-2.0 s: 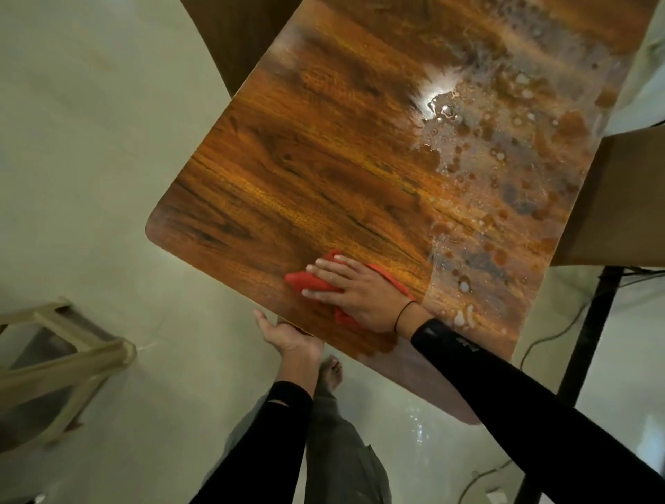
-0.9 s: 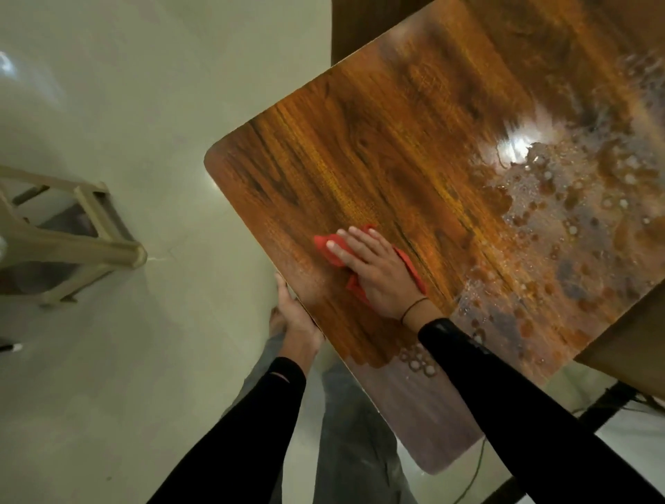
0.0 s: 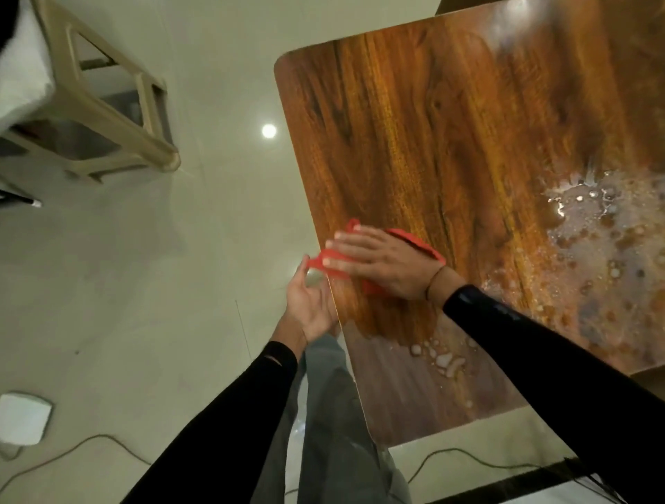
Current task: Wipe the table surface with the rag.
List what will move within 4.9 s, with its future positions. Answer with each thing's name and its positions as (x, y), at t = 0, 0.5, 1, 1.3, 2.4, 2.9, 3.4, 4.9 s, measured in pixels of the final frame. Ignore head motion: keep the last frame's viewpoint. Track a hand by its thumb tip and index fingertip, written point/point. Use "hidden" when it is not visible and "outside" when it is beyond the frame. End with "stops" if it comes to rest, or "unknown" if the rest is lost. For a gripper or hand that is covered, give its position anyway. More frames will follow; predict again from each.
red rag: (374, 258) (391, 373) (378, 308) (395, 371) (437, 415) (425, 382) (451, 337) (413, 318)
left hand: (308, 257)/(351, 267) (285, 262)/(326, 266) (300, 316)/(356, 318) (295, 331)/(347, 323) (328, 376)/(364, 375) (341, 404)/(376, 376) (367, 435)/(377, 386) (343, 341)/(356, 342)
right hand: (365, 263)/(326, 249) (374, 393)/(339, 378) (362, 323)/(332, 302) (381, 386)/(346, 386) (430, 430)/(395, 440) (422, 387)/(382, 386) (442, 345)/(408, 339) (395, 323)/(367, 303)

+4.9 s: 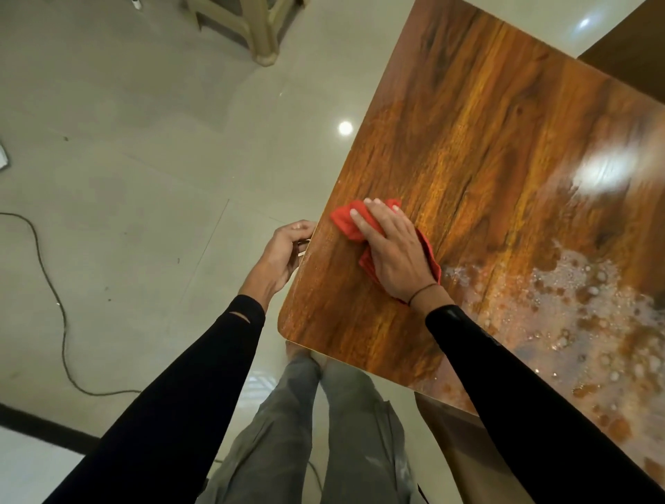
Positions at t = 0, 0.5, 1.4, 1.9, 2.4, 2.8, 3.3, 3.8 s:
red rag: (387, 243) (378, 230) (432, 170) (409, 164) (440, 90) (451, 108) (426, 54) (462, 15)
left hand: (313, 233)/(325, 234) (301, 232)/(320, 224) (336, 150)/(353, 153) (347, 140)/(363, 131) (365, 103)/(383, 107) (370, 91)/(385, 94) (385, 66)/(399, 60) (388, 56)/(401, 53)
right hand: (369, 238)/(360, 203) (361, 231)/(340, 206) (414, 168)/(398, 143) (384, 171)/(368, 145) (424, 68)/(426, 44) (430, 99)/(416, 77) (413, 35)/(407, 12) outside

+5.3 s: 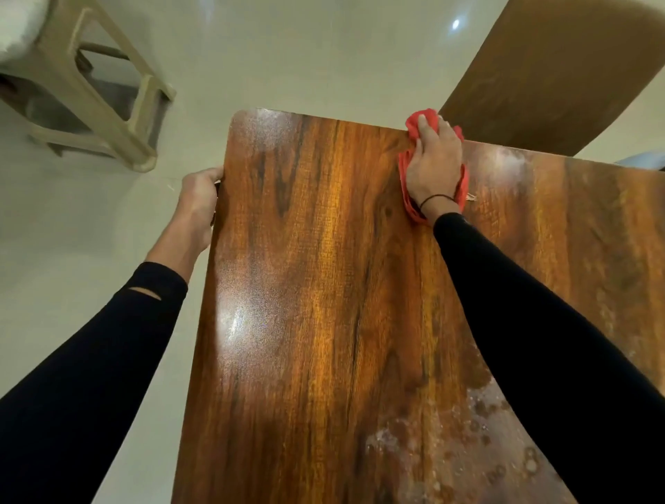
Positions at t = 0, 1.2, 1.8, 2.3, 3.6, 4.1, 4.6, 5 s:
red rag: (433, 164) (434, 260) (423, 321) (368, 283) (264, 231) (287, 303) (309, 412) (299, 494)
left hand: (220, 171)/(250, 179) (212, 186)/(230, 211) (211, 188)/(229, 210) (211, 186)/(211, 207) (203, 303)/(219, 318) (190, 335)/(194, 367) (178, 391)/(182, 429) (177, 414)/(190, 446)
right hand: (420, 139)/(424, 116) (420, 245)/(415, 212) (407, 308)/(399, 273) (343, 276)/(342, 232) (226, 227)/(221, 185) (255, 292)/(250, 253) (281, 401)/(263, 364) (272, 485)/(247, 451)

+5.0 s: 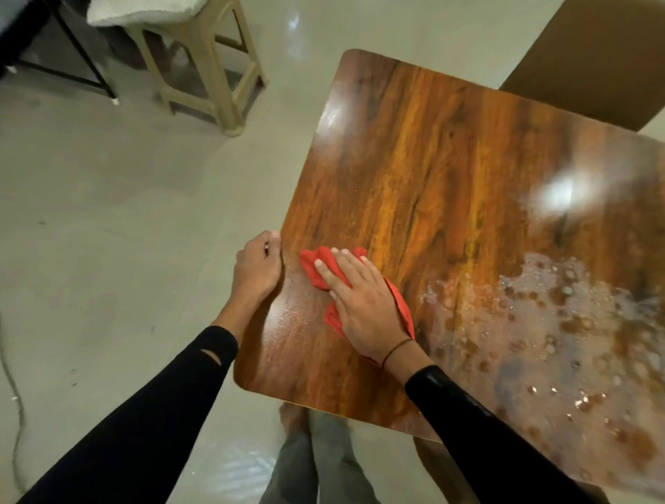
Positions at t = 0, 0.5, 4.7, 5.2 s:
red rag: (355, 297) (401, 260) hidden hidden
right hand: (336, 287)/(323, 254) (380, 251)/(376, 220) unknown

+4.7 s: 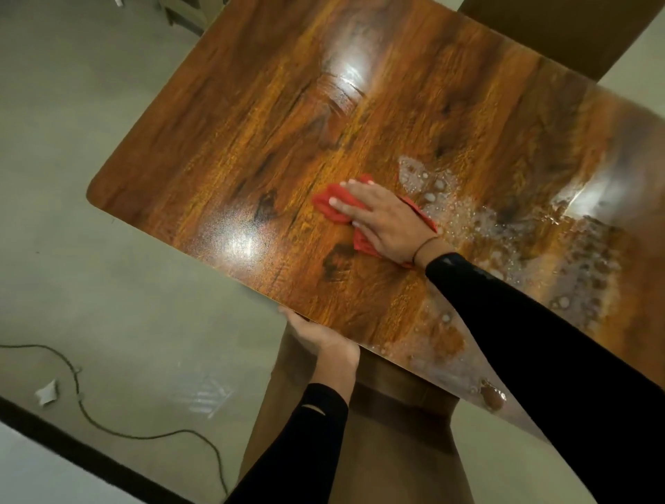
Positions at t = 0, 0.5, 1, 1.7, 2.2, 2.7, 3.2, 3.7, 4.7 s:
red rag: hidden hidden (393, 279) (417, 312) (428, 333) (423, 336) (434, 314) (492, 306) (522, 230)

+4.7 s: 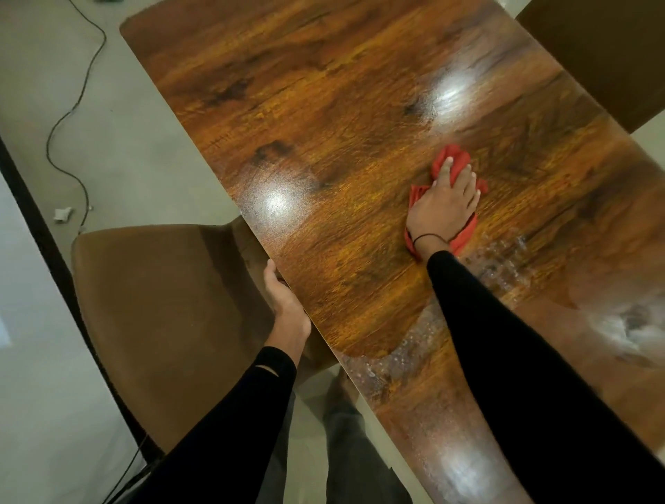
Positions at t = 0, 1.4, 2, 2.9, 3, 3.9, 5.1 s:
red rag: (444, 202) (363, 288) (356, 329) (392, 373) (406, 352) (429, 343) (473, 298)
left hand: (273, 259)/(283, 265) (277, 269)/(297, 277) (295, 290)/(327, 290) (299, 298)/(328, 297) (309, 304)/(343, 301) (276, 280)/(296, 277) (425, 248)/(423, 252)
right hand: (433, 186)/(456, 159) (341, 287)/(334, 252) (336, 340)/(307, 317) (372, 389)/(345, 364) (389, 359)/(361, 334) (407, 348)/(388, 317) (458, 288)/(452, 258)

